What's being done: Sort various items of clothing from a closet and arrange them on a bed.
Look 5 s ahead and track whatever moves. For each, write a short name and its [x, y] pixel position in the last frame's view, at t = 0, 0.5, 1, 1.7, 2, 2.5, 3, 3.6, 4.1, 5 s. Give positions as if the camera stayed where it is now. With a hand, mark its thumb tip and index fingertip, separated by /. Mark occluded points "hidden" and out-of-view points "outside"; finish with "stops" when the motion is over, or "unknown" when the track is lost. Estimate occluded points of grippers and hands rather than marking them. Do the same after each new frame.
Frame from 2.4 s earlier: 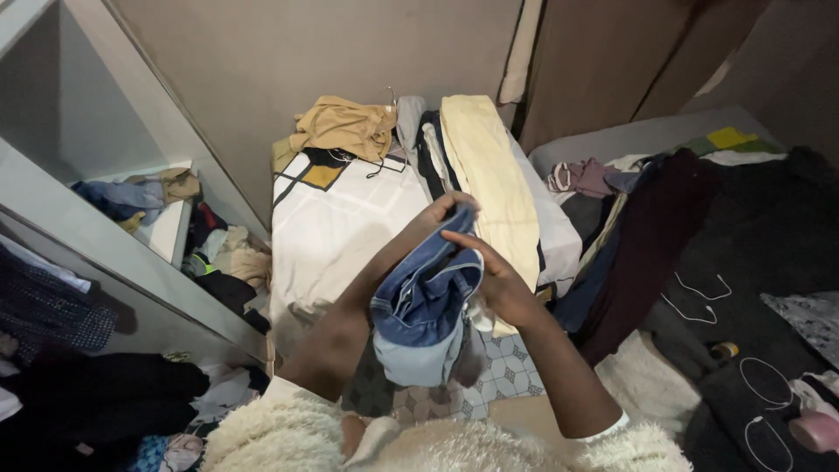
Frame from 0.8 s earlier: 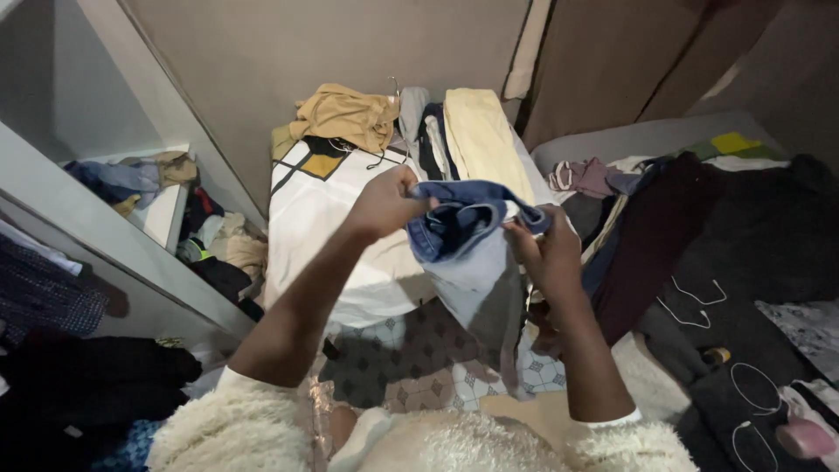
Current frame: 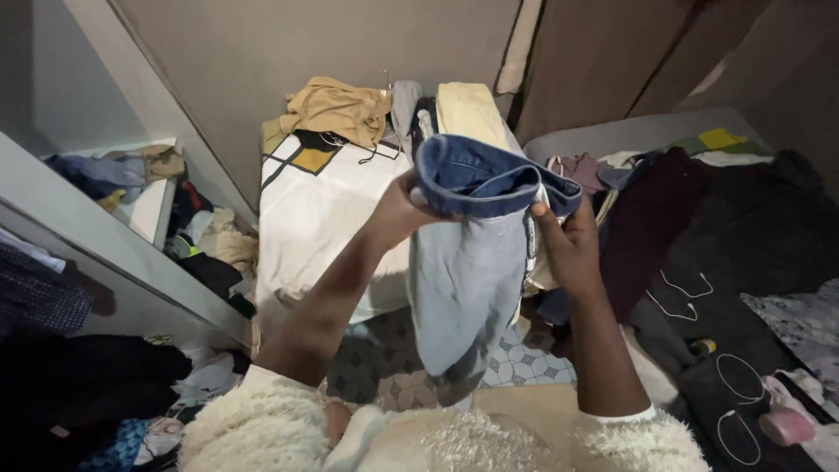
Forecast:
grey-blue trousers with navy waistband: [469, 262] [490, 246] [531, 235] [600, 253] [587, 241] [543, 160] [487, 166] stops
left hand: [460, 228]/[449, 174] [450, 248]/[449, 157] [440, 245]/[458, 265] [497, 268]/[516, 264] [487, 251]/[479, 234] [465, 195]/[465, 193] [437, 212]/[433, 212] [414, 211]/[421, 216] [374, 198]/[385, 201] [264, 284]/[275, 272]
right hand: [536, 208]/[547, 189] [570, 218]/[576, 197] [588, 197]/[612, 163] [695, 223]/[706, 186] [674, 188]/[698, 146] [607, 81]/[622, 48] [503, 166]/[509, 150] [503, 217]/[509, 203] [524, 197]/[526, 184] [476, 178]/[467, 175]

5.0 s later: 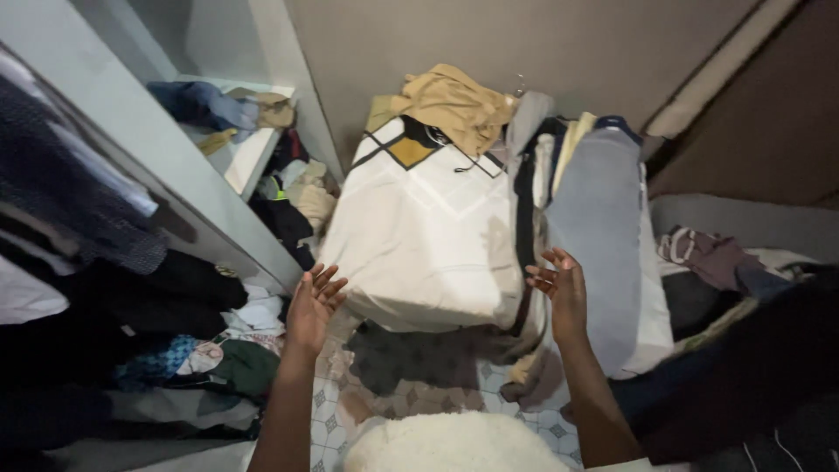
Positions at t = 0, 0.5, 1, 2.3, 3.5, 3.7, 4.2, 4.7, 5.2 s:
blue jeans with brown leather patch: [207, 105] [207, 105] [207, 105] [207, 105] [207, 105] [226, 75] [216, 53] [296, 124] [382, 136]
left hand: [305, 278]/[322, 267] [225, 261]/[246, 251] [183, 235]/[207, 228] [232, 127]/[236, 129] [216, 71]/[216, 82] [221, 75]/[220, 84] [228, 87]/[243, 96] [232, 42]/[245, 37] [336, 100]/[346, 77]
right hand: [566, 264]/[558, 249] [471, 227]/[462, 213] [401, 201]/[394, 192] [344, 77]/[336, 82] [232, 69]/[242, 44] [234, 73]/[245, 54] outside/[206, 6] [337, 121]/[341, 132] [391, 96]/[371, 101]

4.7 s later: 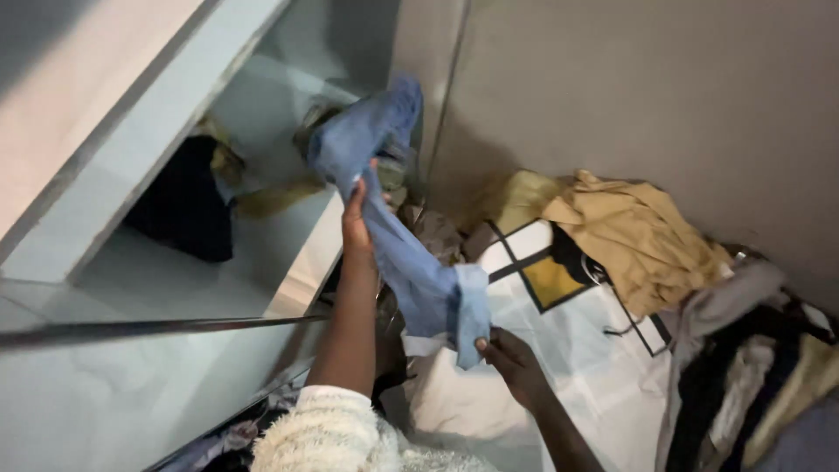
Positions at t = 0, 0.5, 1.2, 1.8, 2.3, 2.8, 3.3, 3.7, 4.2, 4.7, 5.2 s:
blue jeans with brown leather patch: [391, 229] [510, 310] [491, 355] [454, 433] outside outside outside outside outside outside outside
left hand: [357, 184]/[373, 166] [521, 407]/[536, 348] [379, 373]/[463, 352] outside outside outside outside outside outside outside outside
right hand: [480, 342]/[477, 349] [572, 341]/[534, 324] outside/[544, 401] outside outside outside unknown

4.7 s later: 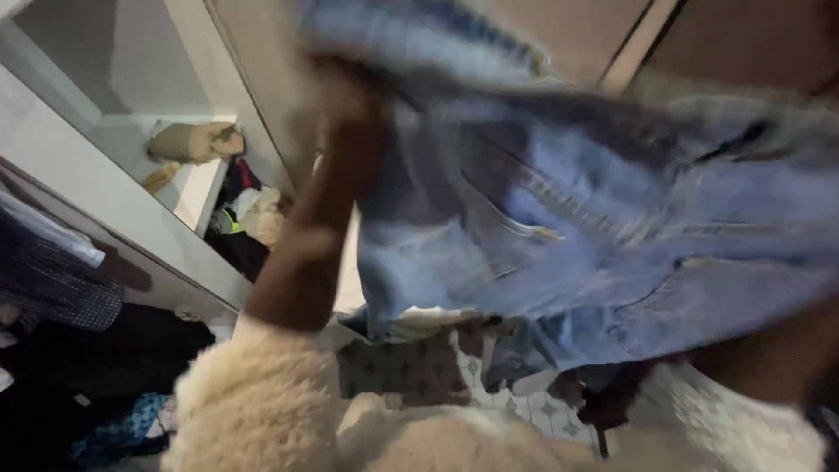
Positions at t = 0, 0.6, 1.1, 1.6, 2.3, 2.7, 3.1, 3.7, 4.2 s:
blue jeans with brown leather patch: [577, 223] [495, 270] [583, 255] [512, 267] [526, 291] [476, 236] [369, 199] [379, 216] [354, 229]
left hand: [436, 45]/[436, 12] [533, 182]/[546, 143] [448, 336]/[484, 284] [406, 209]/[405, 211] [375, 249]/[382, 250] [359, 273]/[373, 265] [322, 218]/[309, 215] [385, 377]/[377, 364] [336, 337]/[353, 329]
right hand: [800, 118]/[791, 114] [574, 179]/[581, 146] outside/[838, 141] [744, 240]/[736, 211] unknown

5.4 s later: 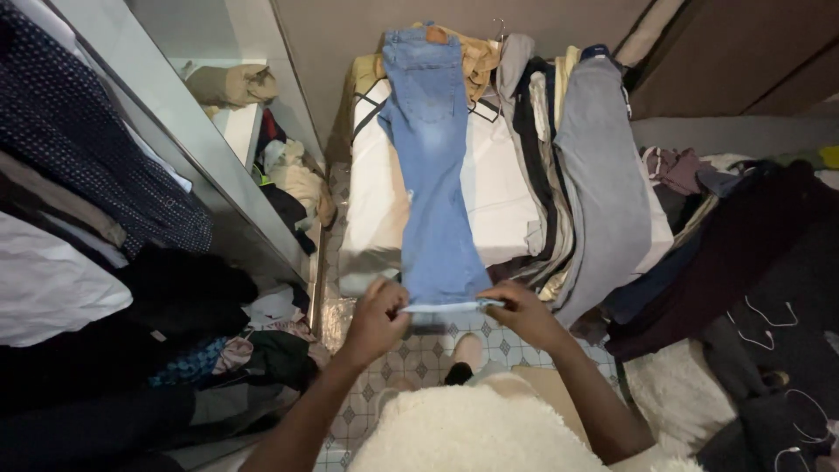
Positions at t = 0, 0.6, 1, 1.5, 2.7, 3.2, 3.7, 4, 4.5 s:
blue jeans with brown leather patch: [433, 164] [436, 171] [446, 166] [455, 165] [452, 145] [446, 119] [456, 138] [444, 144] [433, 143]
left hand: [413, 315]/[407, 304] [437, 337]/[426, 324] [431, 299]/[427, 283] [449, 302]/[456, 312] [450, 303]/[457, 306] [446, 283]/[436, 278] [457, 277]/[448, 269] [443, 256]/[439, 244] [418, 248]/[416, 241]
right hand: [486, 312]/[479, 298] [502, 326]/[502, 315] [524, 320]/[534, 304] [561, 320]/[557, 298] [583, 276]/[571, 264] [652, 172]/[661, 148] [490, 283]/[483, 259] [455, 268]/[449, 245] [458, 248]/[459, 237]

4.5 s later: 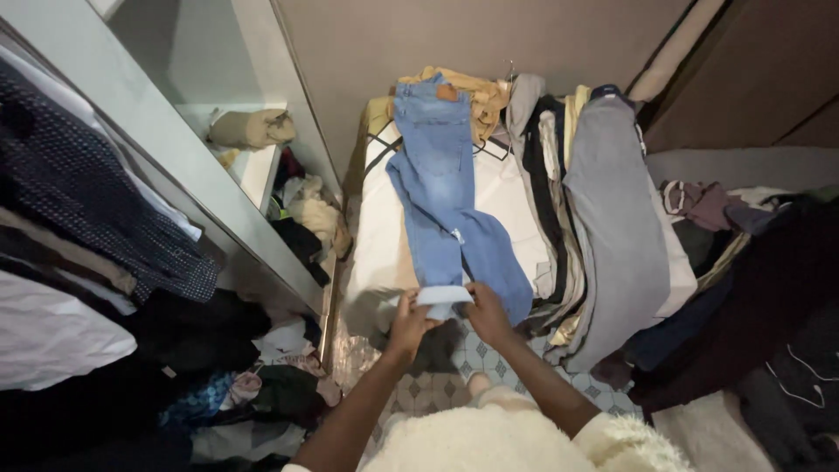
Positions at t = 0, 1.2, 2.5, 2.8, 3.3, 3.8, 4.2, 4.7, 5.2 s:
blue jeans with brown leather patch: [439, 197] [435, 206] [436, 214] [440, 215] [434, 216] [436, 220] [434, 217] [428, 205] [435, 202]
left hand: [426, 301]/[423, 293] [404, 317]/[396, 308] [410, 349]/[407, 339] [400, 353]/[402, 345] [393, 360]/[381, 362] [387, 365]/[398, 383] [426, 383]/[426, 373] [393, 411]/[391, 405] [370, 373]/[377, 376]
right hand: [466, 300]/[467, 289] [460, 318]/[469, 316] [483, 317]/[492, 309] [474, 335]/[478, 329] [502, 352]/[495, 337] [485, 375]/[476, 372] [499, 333]/[497, 316] [473, 365]/[475, 358] [481, 327]/[484, 319]

